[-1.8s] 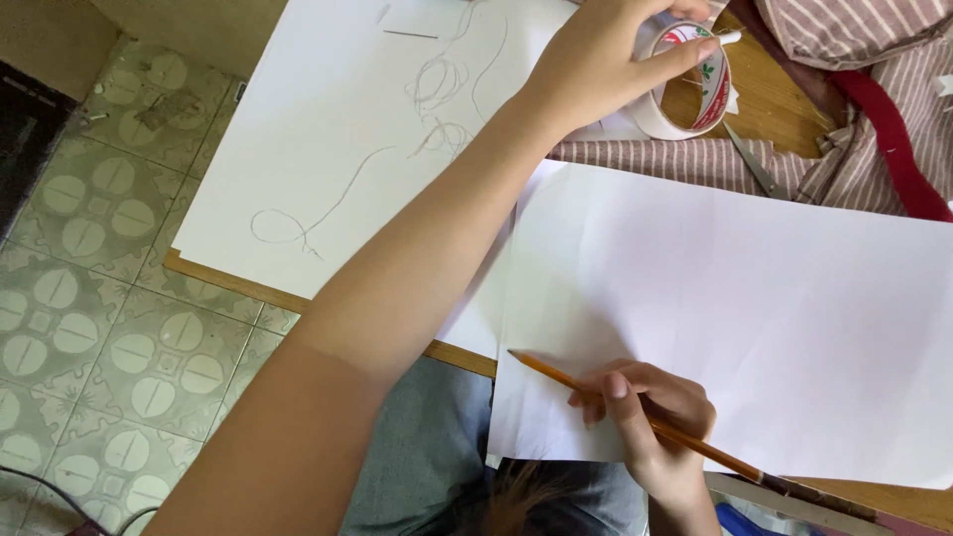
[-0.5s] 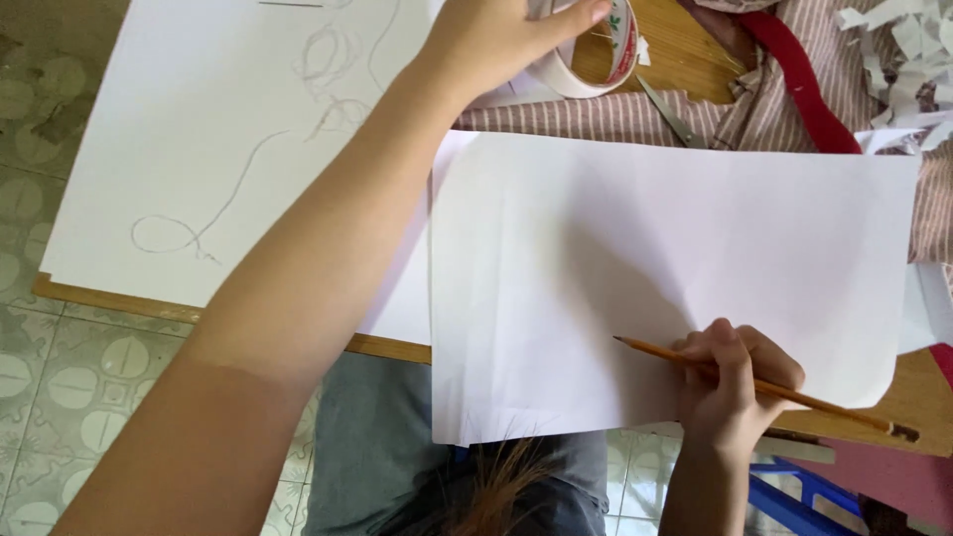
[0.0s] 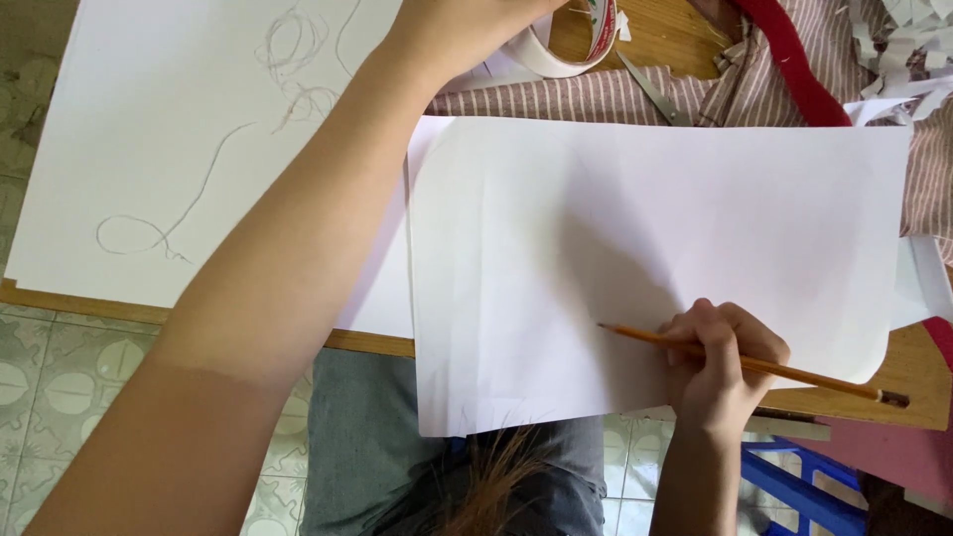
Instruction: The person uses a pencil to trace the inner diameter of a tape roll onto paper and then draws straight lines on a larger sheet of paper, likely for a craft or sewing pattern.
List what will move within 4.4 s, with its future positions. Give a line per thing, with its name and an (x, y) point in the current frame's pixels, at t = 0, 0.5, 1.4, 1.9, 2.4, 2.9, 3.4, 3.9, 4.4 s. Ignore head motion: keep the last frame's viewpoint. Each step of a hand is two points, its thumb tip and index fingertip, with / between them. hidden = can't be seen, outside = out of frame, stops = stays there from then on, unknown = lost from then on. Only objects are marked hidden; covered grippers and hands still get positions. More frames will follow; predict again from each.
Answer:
orange pencil: (753, 363) (756, 365) (758, 363) (797, 413) (563, 490) (556, 456) (552, 393) (564, 388) (576, 392)
right hand: (698, 315)/(672, 341) (688, 326)/(665, 346) (694, 316)/(684, 356) (839, 400)/(739, 372) (491, 433)/(508, 419) (473, 407)/(480, 408) (474, 363)/(476, 351) (483, 349)/(485, 367) (487, 354)/(489, 375)

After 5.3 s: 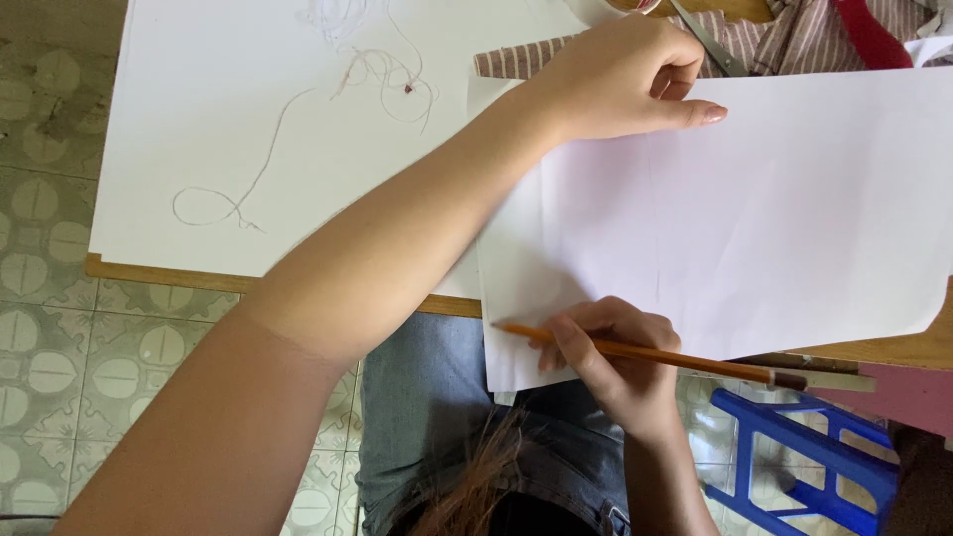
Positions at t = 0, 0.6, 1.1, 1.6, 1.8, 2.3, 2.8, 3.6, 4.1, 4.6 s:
orange pencil: (649, 353) (650, 359) (644, 360) (815, 344) (818, 333) (819, 333) (817, 334) (808, 441) (617, 446) (574, 467)
left hand: (714, 118)/(661, 102) (715, 117)/(659, 100) (713, 118)/(660, 101) (712, 118)/(661, 102) (708, 121)/(657, 104) (710, 118)/(656, 100) (710, 119)/(655, 99) (673, 31)/(636, 28) (688, 78)/(641, 64) (672, 94)/(630, 77)
right hand: (557, 325)/(556, 341) (558, 331)/(561, 344) (556, 333)/(557, 343) (746, 281)/(736, 308) (737, 278)/(722, 306) (735, 278)/(719, 306) (734, 289)/(722, 321) (821, 399)/(758, 383) (560, 398)/(579, 385) (523, 411)/(533, 413)

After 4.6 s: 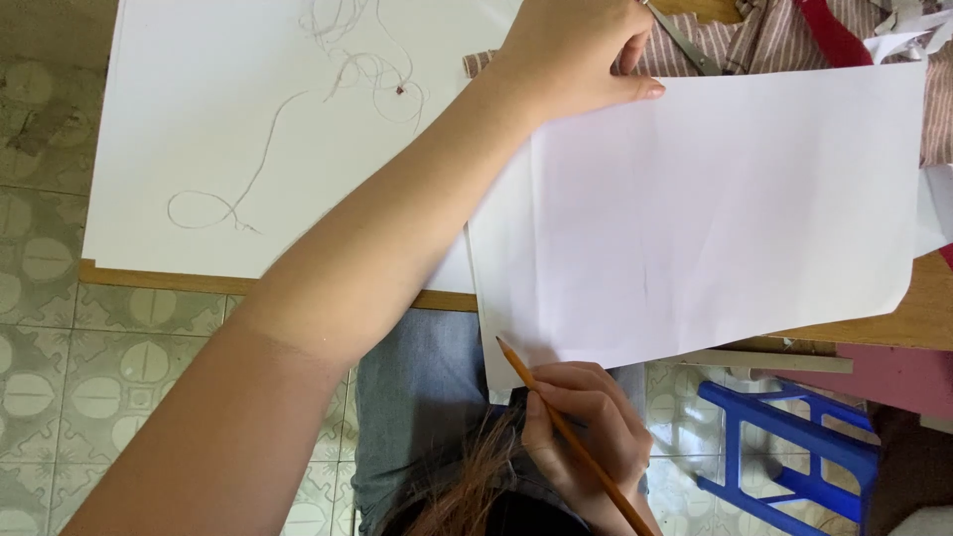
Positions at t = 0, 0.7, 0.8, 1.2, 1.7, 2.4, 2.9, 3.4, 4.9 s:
orange pencil: (581, 447) (573, 442) (577, 451) (577, 449) (580, 456) (623, 452) (608, 464) (613, 460) (801, 315)
left hand: (655, 91)/(616, 75) (652, 100)/(615, 79) (654, 99)/(616, 79) (652, 101)/(616, 81) (652, 100)/(617, 80) (648, 99)/(619, 76) (647, 99)/(620, 76) (649, 99)/(618, 80) (650, 8)/(629, 50)
right hand: (528, 397)/(538, 398) (514, 385)/(525, 391) (518, 394)/(529, 402) (518, 386)/(527, 394) (522, 397)/(531, 404) (576, 402)/(583, 410) (567, 401)/(576, 408) (581, 400)/(590, 407) (765, 252)/(738, 276)

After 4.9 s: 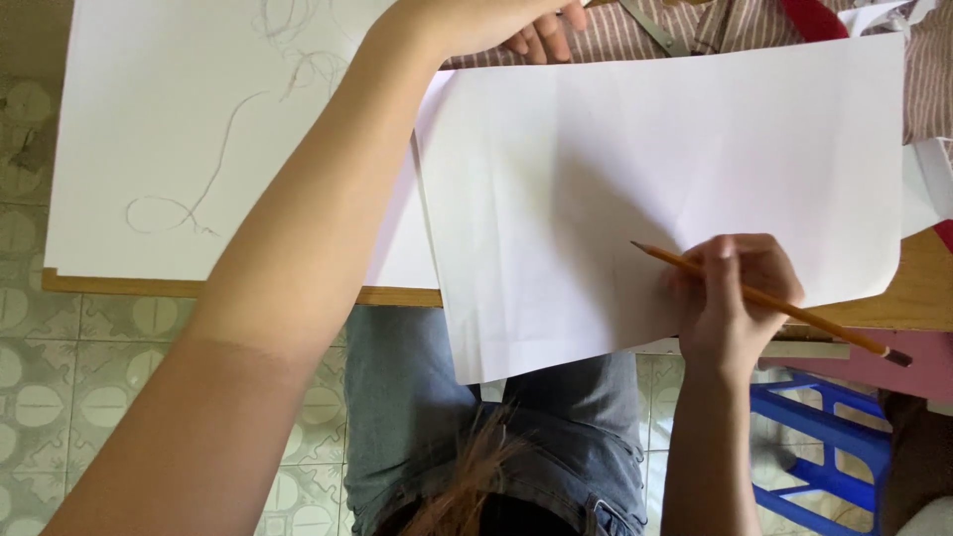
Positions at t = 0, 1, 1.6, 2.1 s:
orange pencil: (770, 302) (772, 325) (760, 387) (755, 411)
left hand: outside/(584, 42) (575, 90)/(582, 59) (574, 87)/(552, 79) (577, 88)/(547, 80)
right hand: (729, 239)/(708, 266) (717, 278)/(699, 309) (680, 303)/(675, 343) (682, 322)/(667, 348)

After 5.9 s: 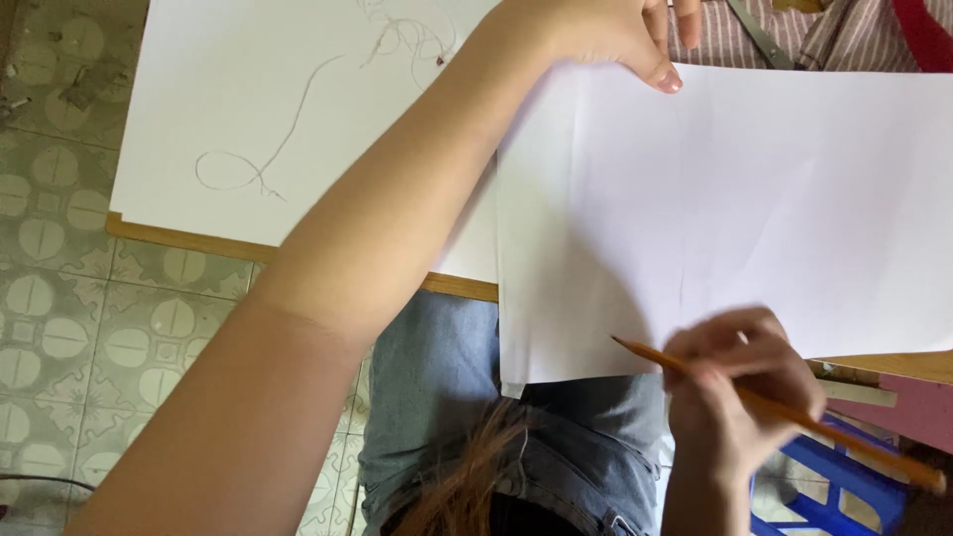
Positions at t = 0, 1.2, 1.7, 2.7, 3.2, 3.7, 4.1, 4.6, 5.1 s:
orange pencil: (777, 409) (631, 465) (701, 470) (868, 365) (865, 360) (772, 380) (673, 348) (677, 352) (670, 355)
right hand: (692, 344)/(692, 375) (580, 392)/(598, 416) (657, 383)/(672, 412) (757, 284)/(754, 315) (738, 281)/(757, 340) (703, 321)/(654, 323) (584, 289)/(563, 316) (576, 295)/(561, 332) (567, 306)/(560, 343)

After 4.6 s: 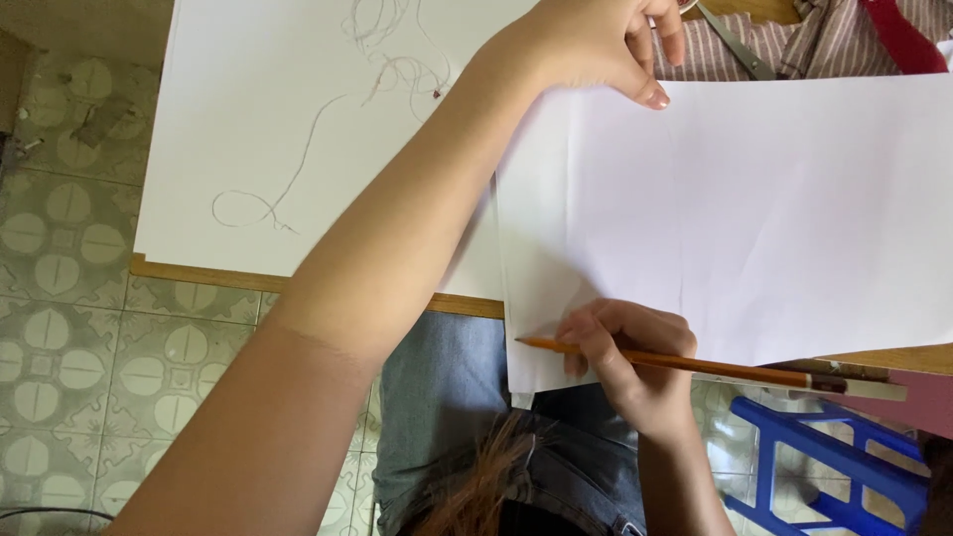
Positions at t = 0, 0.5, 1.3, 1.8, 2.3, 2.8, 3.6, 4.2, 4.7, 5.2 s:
orange pencil: (681, 362) (674, 365) (667, 366) (675, 363) (660, 450) (595, 466) (677, 461) (818, 444) (858, 359) (858, 379)
left hand: (661, 109)/(669, 70) (660, 111)/(666, 69) (659, 113)/(667, 70) (659, 113)/(666, 70) (659, 113)/(668, 71) (660, 111)/(668, 71) (660, 110)/(669, 75) (665, 111)/(654, 91) (665, 108)/(674, 68) (664, 109)/(673, 70)
right hand: (580, 311)/(567, 346) (571, 322)/(566, 357) (565, 325)/(565, 361) (568, 326)/(569, 363) (619, 416)/(618, 403) (544, 407)/(561, 428) (639, 391)/(644, 412) (786, 358)/(766, 364) (747, 281)/(752, 331) (738, 309)/(755, 363)

